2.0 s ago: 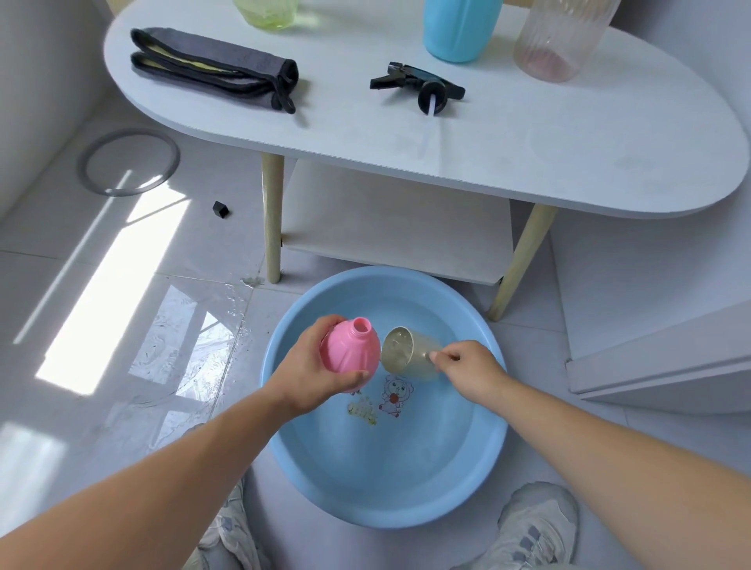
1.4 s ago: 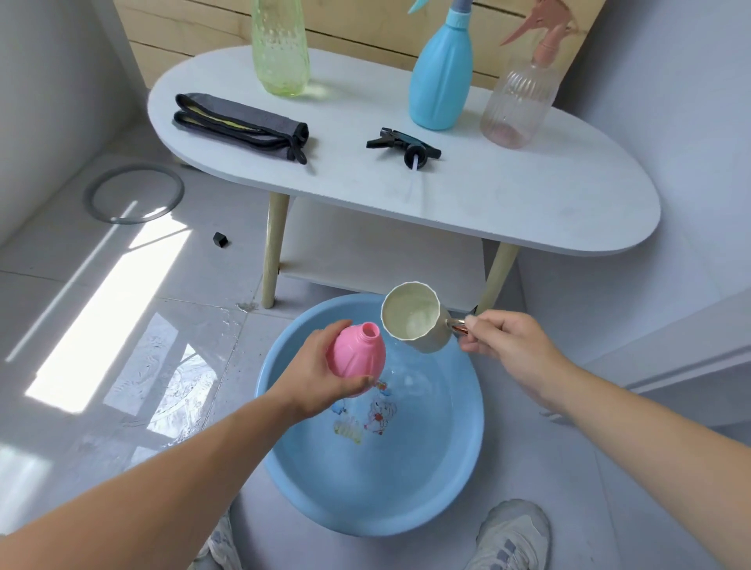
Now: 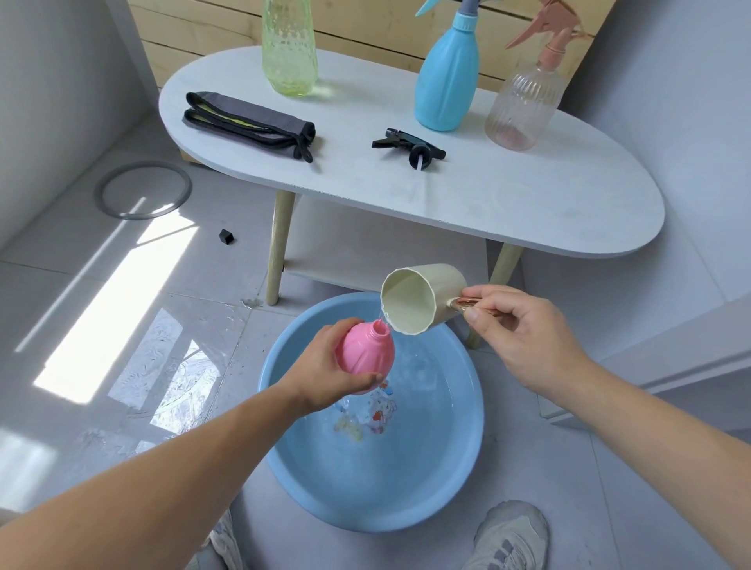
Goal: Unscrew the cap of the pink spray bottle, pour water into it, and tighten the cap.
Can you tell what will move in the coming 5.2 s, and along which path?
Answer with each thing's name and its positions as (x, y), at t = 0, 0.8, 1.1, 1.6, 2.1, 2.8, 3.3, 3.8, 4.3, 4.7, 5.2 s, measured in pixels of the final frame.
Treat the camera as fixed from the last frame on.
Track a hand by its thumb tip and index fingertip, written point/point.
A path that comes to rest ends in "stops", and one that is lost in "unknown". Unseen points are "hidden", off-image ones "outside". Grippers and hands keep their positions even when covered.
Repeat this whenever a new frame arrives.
pink spray bottle body: (366, 351) (366, 353) (367, 353) (366, 355) (365, 355) (354, 357) (358, 358) (356, 358) (351, 350) (362, 343) (369, 343)
cream mug with metal ring handle: (422, 297) (420, 291) (419, 289) (414, 283) (404, 288) (403, 369) (408, 366) (403, 370) (402, 345) (424, 300) (421, 288)
left hand: (381, 379)/(370, 328) (384, 381)/(373, 329) (383, 380)/(374, 330) (383, 382)/(373, 331) (381, 381)/(371, 331) (366, 381)/(354, 335) (374, 381)/(360, 336) (370, 381)/(359, 335) (366, 373)/(353, 327) (379, 367)/(364, 320) (386, 369)/(371, 319)
right hand: (466, 315)/(461, 323) (462, 314)/(461, 326) (461, 315)/(459, 326) (456, 319)/(460, 330) (446, 329)/(457, 335) (423, 362)/(435, 384) (421, 368)/(442, 384) (414, 375)/(434, 390) (433, 347)/(435, 365) (477, 305)/(472, 327) (475, 296)/(464, 302)

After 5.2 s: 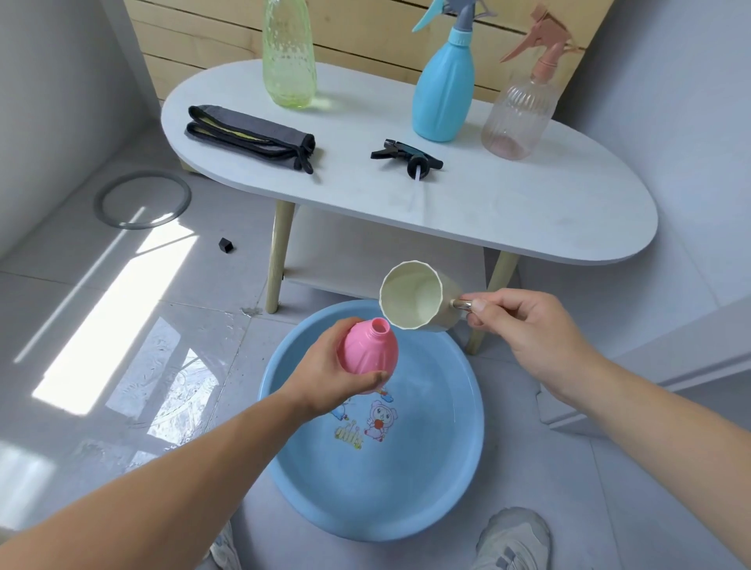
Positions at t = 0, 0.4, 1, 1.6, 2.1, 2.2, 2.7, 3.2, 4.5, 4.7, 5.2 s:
cream mug with metal ring handle: (420, 296) (421, 301) (421, 297) (420, 295) (419, 295) (419, 295) (418, 292) (415, 292) (407, 290) (417, 291) (424, 328)
right hand: (473, 304)/(463, 309) (468, 308)/(463, 318) (467, 308)/(463, 319) (463, 311)/(459, 316) (462, 312)/(458, 317) (461, 312)/(456, 317) (459, 314)/(455, 319) (457, 319)/(458, 328) (449, 324)/(450, 331) (454, 313)/(453, 323) (446, 355)/(452, 362)

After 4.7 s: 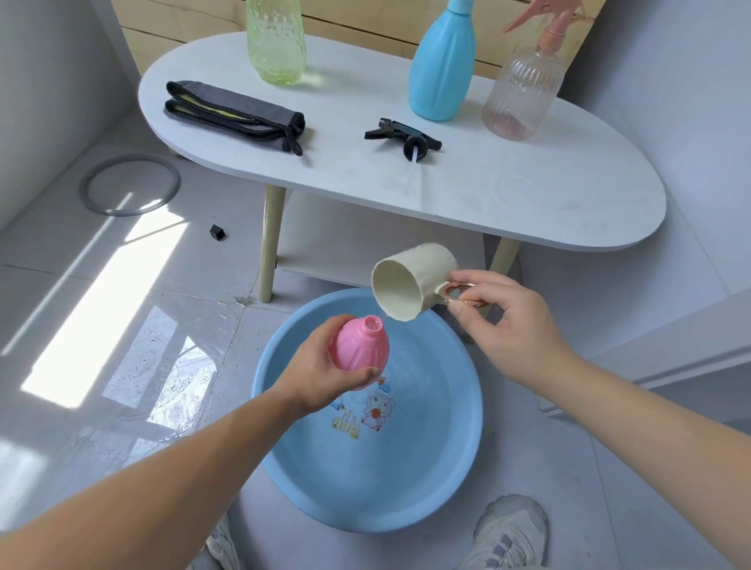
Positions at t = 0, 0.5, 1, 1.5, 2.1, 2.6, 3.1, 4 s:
pink spray bottle body: (360, 347) (354, 347) (364, 327) (422, 235) (449, 198) (412, 165) (366, 153) (414, 109)
cream mug with metal ring handle: (414, 281) (422, 318) (441, 305) (534, 186) (562, 164) (566, 148) stops
black trigger spray head: (405, 137) (405, 137) (405, 137) (405, 137) (405, 137) (405, 137) (386, 118) outside
left hand: (376, 372)/(361, 322) (371, 371)/(353, 321) (385, 354)/(367, 294) (449, 268)/(423, 188) (472, 227)/(454, 159) (439, 191)/(418, 122) (386, 174)/(371, 113) (439, 123)/(414, 68)
right hand: (453, 304)/(451, 314) (444, 347)/(450, 353) (464, 328)/(468, 332) (616, 182)/(598, 214) (636, 168)/(610, 184) (463, 110)/(461, 134) (388, 128)/(404, 134) outside

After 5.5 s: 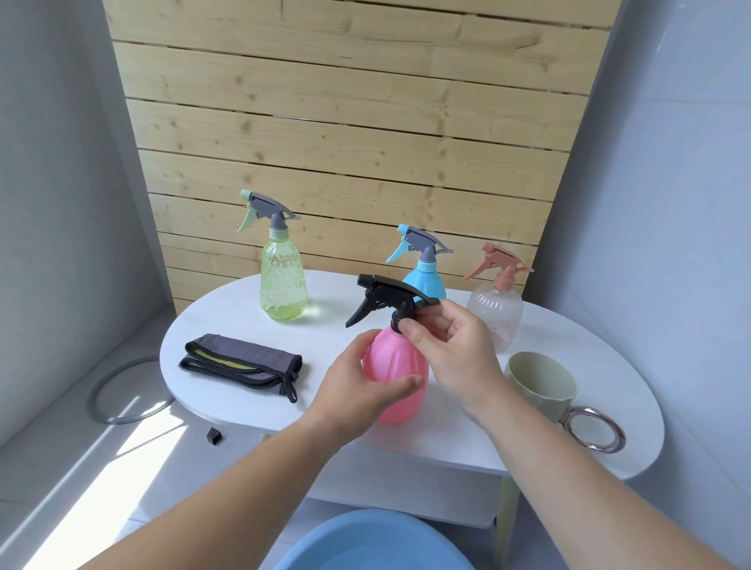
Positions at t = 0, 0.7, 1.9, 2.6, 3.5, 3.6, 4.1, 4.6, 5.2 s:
pink spray bottle body: (395, 374) (396, 371) (398, 371) (400, 371) (399, 370) (399, 371) (400, 370) (356, 312) (347, 294)
black trigger spray head: (393, 299) (399, 290) (400, 293) (400, 292) (401, 292) (402, 293) (402, 294) (354, 242) (345, 233)
left hand: (422, 378)/(391, 332) (416, 389)/(390, 338) (420, 384)/(384, 336) (427, 379)/(384, 324) (423, 376)/(392, 336) (422, 377)/(392, 334) (404, 379)/(387, 345) (362, 311)/(349, 288) (351, 291)/(340, 274)
right hand: (402, 323)/(404, 314) (400, 318)/(404, 309) (400, 321)/(403, 311) (400, 320)/(404, 311) (400, 317)/(406, 310) (400, 318)/(404, 309) (410, 365)/(406, 337) (369, 304)/(370, 294) (359, 288)/(356, 283)

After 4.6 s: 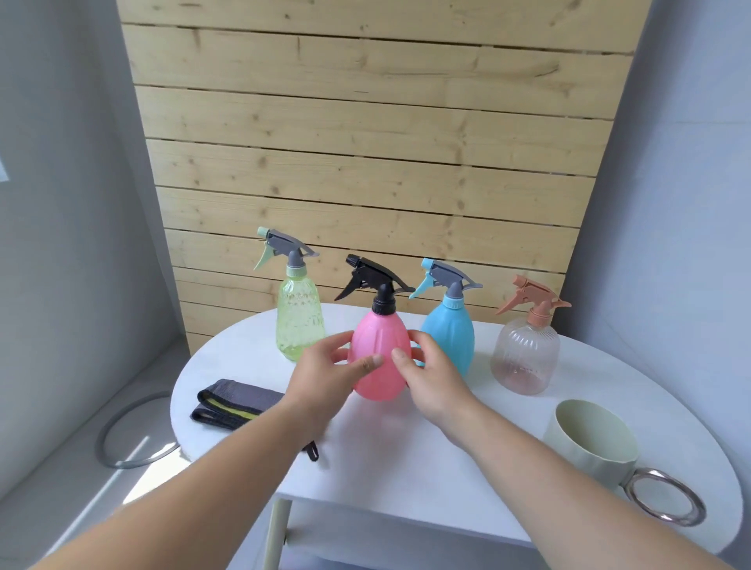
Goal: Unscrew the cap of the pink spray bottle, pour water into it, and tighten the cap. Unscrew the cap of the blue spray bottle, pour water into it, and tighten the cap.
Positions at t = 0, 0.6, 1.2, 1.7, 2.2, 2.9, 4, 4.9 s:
pink spray bottle body: (380, 355) (368, 333) stops
black trigger spray head: (377, 280) (366, 270) stops
blue spray bottle body: (448, 338) (448, 338) (448, 338) (449, 339) (463, 362) outside outside outside
blue and gray trigger spray head: (446, 279) (446, 279) (446, 279) (446, 278) (464, 274) (556, 382) (531, 415) (524, 413)
left hand: (388, 355)/(372, 329) (374, 330)/(362, 314) (364, 333)/(351, 319) (442, 340)/(426, 307) (482, 406)/(440, 317) outside/(491, 519) outside/(502, 539) outside/(505, 539)
right hand: (394, 347)/(395, 335) (381, 326)/(377, 320) (431, 320)/(423, 326) (447, 291)/(450, 300) (460, 297)/(459, 306) (556, 433)/(544, 440) (537, 464)/(522, 466) (530, 463)/(514, 463)

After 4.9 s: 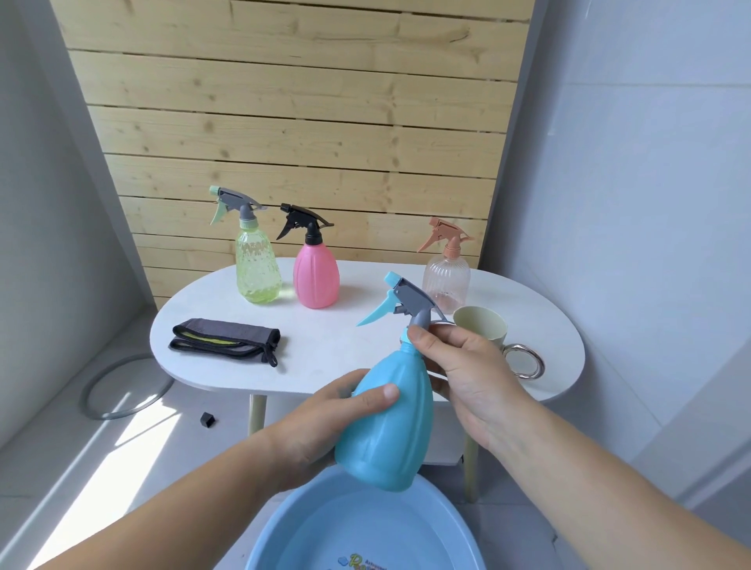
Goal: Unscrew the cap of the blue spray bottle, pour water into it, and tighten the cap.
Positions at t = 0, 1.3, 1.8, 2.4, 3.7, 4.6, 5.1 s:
cream mug with metal ring handle: (480, 327) (480, 327) (480, 327) (480, 327) (408, 554) outside (390, 553)
blue spray bottle body: (386, 417) (348, 420) (343, 417) (396, 423) outside outside outside
blue and gray trigger spray head: (410, 301) (384, 330) stops
left hand: (402, 396)/(401, 385) (359, 410)/(353, 387) (363, 403)/(350, 381) (406, 411)/(395, 387) outside/(350, 523) outside/(342, 560) outside/(330, 527)
right hand: (407, 327)/(402, 332) (382, 330)/(398, 338) (383, 324)/(389, 340) (510, 337)/(525, 338) (432, 536)/(449, 562) outside (421, 549)/outside

